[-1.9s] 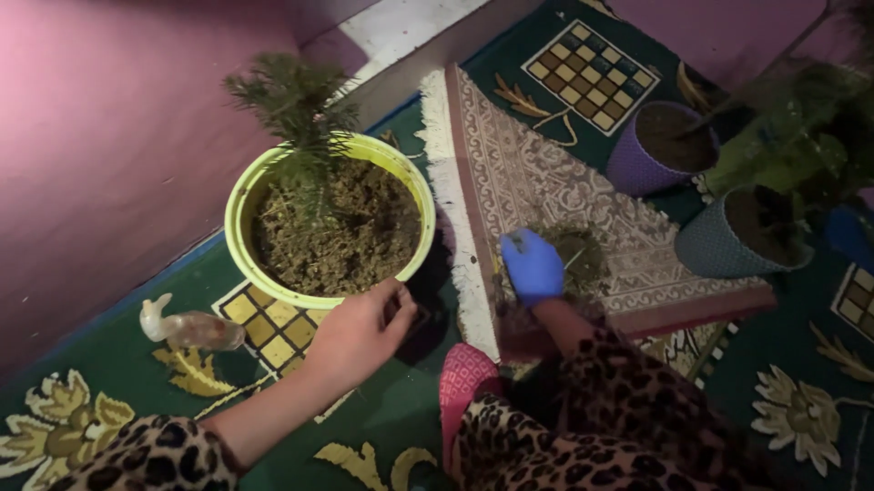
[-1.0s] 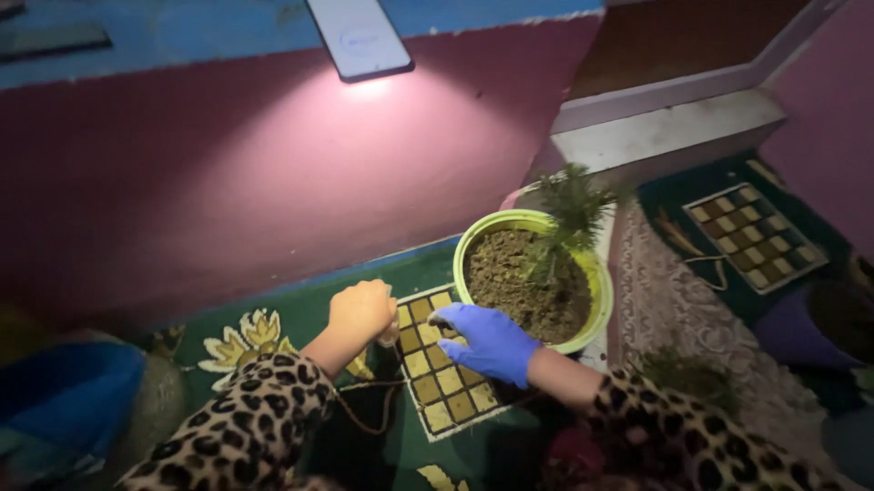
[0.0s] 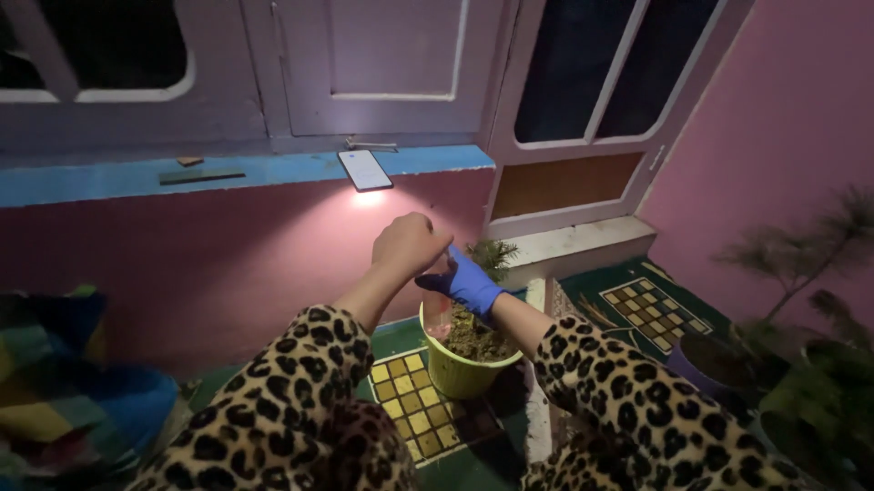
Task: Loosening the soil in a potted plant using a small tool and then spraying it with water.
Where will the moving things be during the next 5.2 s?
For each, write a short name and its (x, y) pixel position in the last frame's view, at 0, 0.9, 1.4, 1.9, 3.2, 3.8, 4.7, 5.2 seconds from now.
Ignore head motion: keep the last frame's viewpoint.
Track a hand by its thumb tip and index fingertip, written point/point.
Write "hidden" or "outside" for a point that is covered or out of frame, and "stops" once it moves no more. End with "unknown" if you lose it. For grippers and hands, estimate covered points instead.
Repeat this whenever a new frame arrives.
clear plastic spray bottle: (437, 303) (519, 318) (494, 346) (484, 342) (485, 348) (495, 346) (555, 272) (536, 261)
left hand: (450, 236)/(431, 249) (436, 277)/(430, 289) (431, 284)/(424, 289) (430, 292)/(426, 300) (432, 297)/(428, 304) (436, 295)/(431, 302) (449, 283)/(441, 291) (442, 286)/(435, 295)
right hand: (418, 238)/(417, 234) (481, 293)/(493, 268) (453, 320)/(457, 320) (451, 298)/(458, 315) (452, 307)/(460, 325) (452, 329)/(453, 337) (519, 246)/(521, 256) (503, 239)/(506, 250)

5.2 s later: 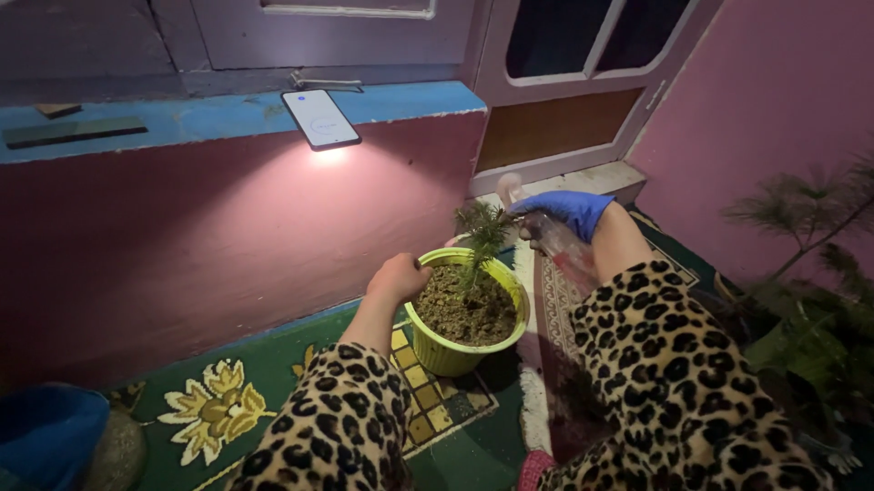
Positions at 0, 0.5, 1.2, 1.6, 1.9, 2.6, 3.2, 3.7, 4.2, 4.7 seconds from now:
clear plastic spray bottle: (553, 239) (565, 244) (568, 256) (567, 262) (563, 262) (573, 256) (578, 274) (574, 260) (572, 247) (549, 242)
right hand: (512, 210)/(514, 223) (522, 222)/(521, 233) (523, 245)/(530, 249) (524, 260)/(530, 266) (516, 246)/(520, 250) (531, 231)/(533, 238) (543, 236)/(552, 251) (535, 216)/(550, 230) (525, 199)/(529, 211) (497, 200)/(501, 221)

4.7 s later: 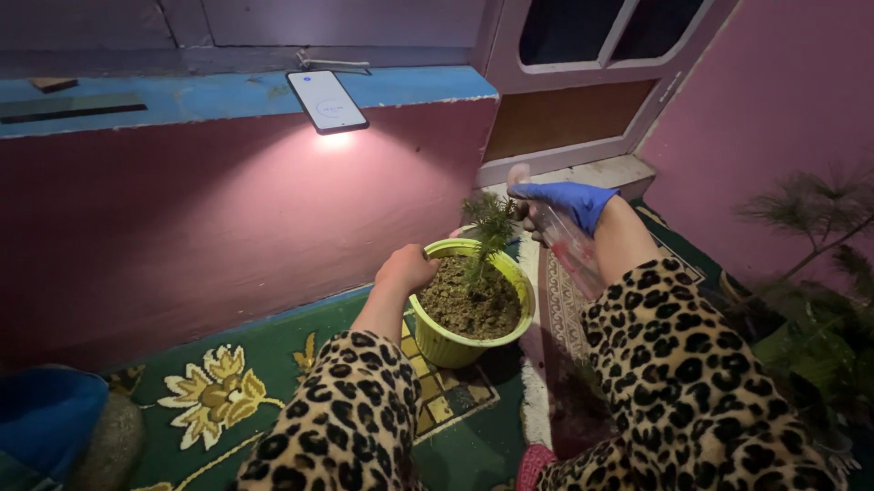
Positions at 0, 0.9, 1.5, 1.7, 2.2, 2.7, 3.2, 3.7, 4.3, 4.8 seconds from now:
clear plastic spray bottle: (560, 236) (573, 256) (577, 260) (578, 260) (577, 274) (567, 288) (559, 297) (544, 312) (505, 330) (501, 341)
left hand: (441, 262)/(430, 265) (452, 242)/(441, 241) (473, 247)/(463, 246) (475, 245)/(465, 245) (475, 256)/(464, 253) (471, 275)/(459, 273) (469, 272)/(458, 270) (501, 257)/(474, 295) (500, 276)/(474, 272) (492, 277)/(472, 284)
right hand: (508, 191)/(512, 213) (527, 223)/(532, 241) (529, 211)/(529, 227) (530, 214)/(534, 234) (519, 241)/(522, 250) (516, 259)/(523, 274) (502, 292)/(516, 297) (480, 298)/(486, 288) (485, 346)/(495, 269) (473, 364)/(490, 282)

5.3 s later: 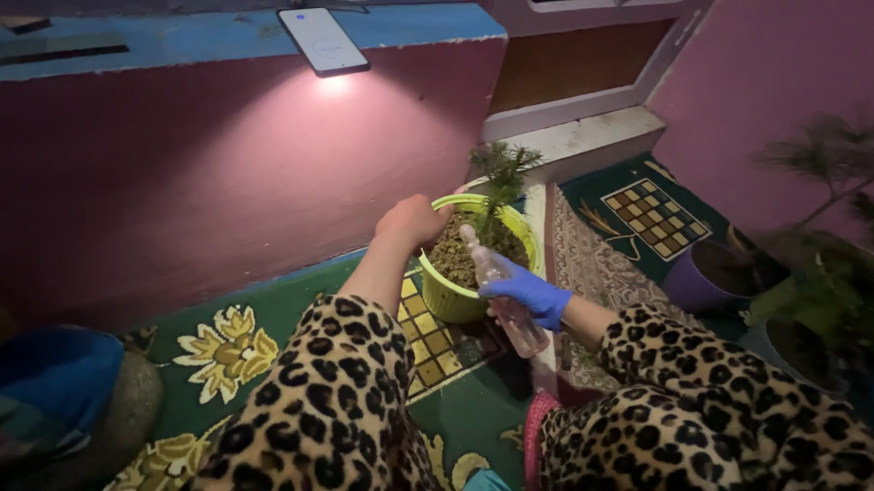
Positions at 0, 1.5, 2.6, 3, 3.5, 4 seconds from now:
clear plastic spray bottle: (503, 295) (493, 294) (509, 308) (514, 308) (519, 308) (524, 303)
left hand: (455, 208)/(433, 238) (452, 221)/(427, 224) (459, 223)/(433, 226) (465, 226)/(439, 229) stops
right hand: (477, 284)/(485, 248) (463, 293)/(466, 261) (480, 300)/(480, 284) (488, 303)/(491, 286) (492, 301)/(494, 289) (499, 290)/(501, 283)

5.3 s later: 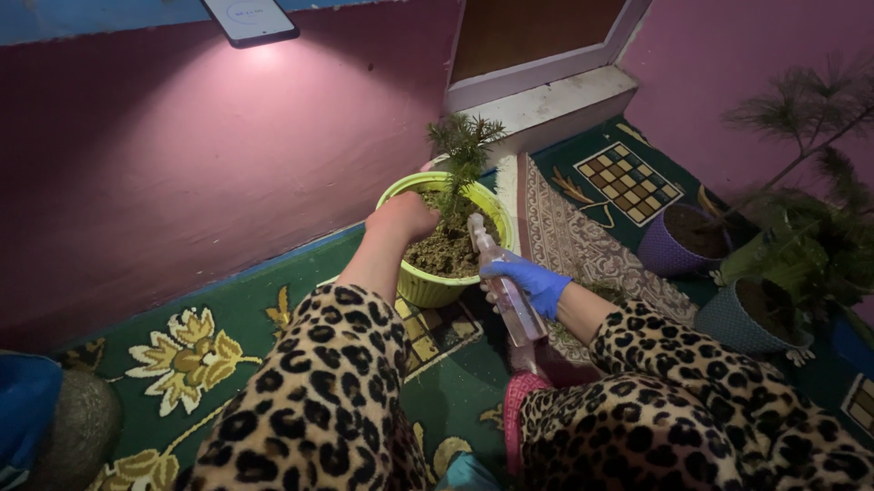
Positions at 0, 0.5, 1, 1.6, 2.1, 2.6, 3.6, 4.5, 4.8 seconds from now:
clear plastic spray bottle: (505, 282) (506, 283) (509, 285) (511, 287) (515, 279) (515, 277) (508, 257) (500, 249) (493, 245)
left hand: (440, 216)/(419, 216) (445, 215)/(421, 215) (445, 215)/(420, 215) (447, 217)/(424, 216) (448, 216)/(422, 218) (449, 220)/(423, 217) (437, 218)/(418, 221) (414, 215)/(416, 216) (411, 212)/(409, 219)
right hand: (477, 274)/(480, 258) (483, 271)/(484, 255) (484, 274)/(487, 256) (485, 276)/(489, 262) (492, 266)/(495, 252) (493, 262)/(496, 253) (486, 241)/(484, 243) (479, 232)/(478, 231) (472, 227)/(469, 232)

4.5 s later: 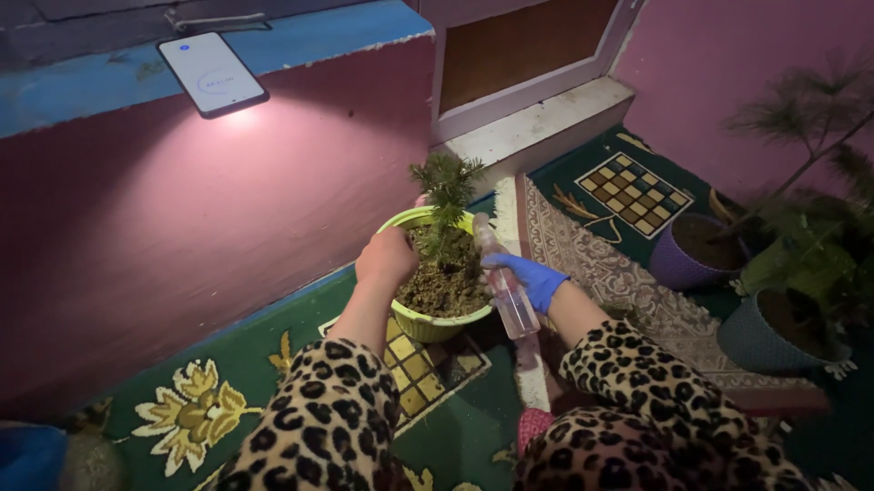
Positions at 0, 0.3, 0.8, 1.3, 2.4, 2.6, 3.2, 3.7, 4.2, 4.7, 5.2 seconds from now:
clear plastic spray bottle: (504, 280) (496, 276) (486, 281) (485, 288) (502, 278) (508, 277) (513, 279) (516, 288) (519, 302) (517, 310) (515, 313)
left hand: (412, 253)/(414, 254) (408, 251)/(407, 257) (391, 255)/(383, 257) (387, 258)/(382, 255) (390, 256)/(387, 255) (395, 254)/(392, 253) stops
right hand: (480, 264)/(480, 262) (474, 259)/(471, 264) (463, 260)/(465, 268) (458, 266)/(459, 273) (478, 260)/(477, 265) (483, 259)/(482, 267) (491, 262)/(490, 263) (494, 270)/(494, 256) (497, 284)/(500, 263) (491, 300)/(493, 271) (491, 307)/(485, 280)

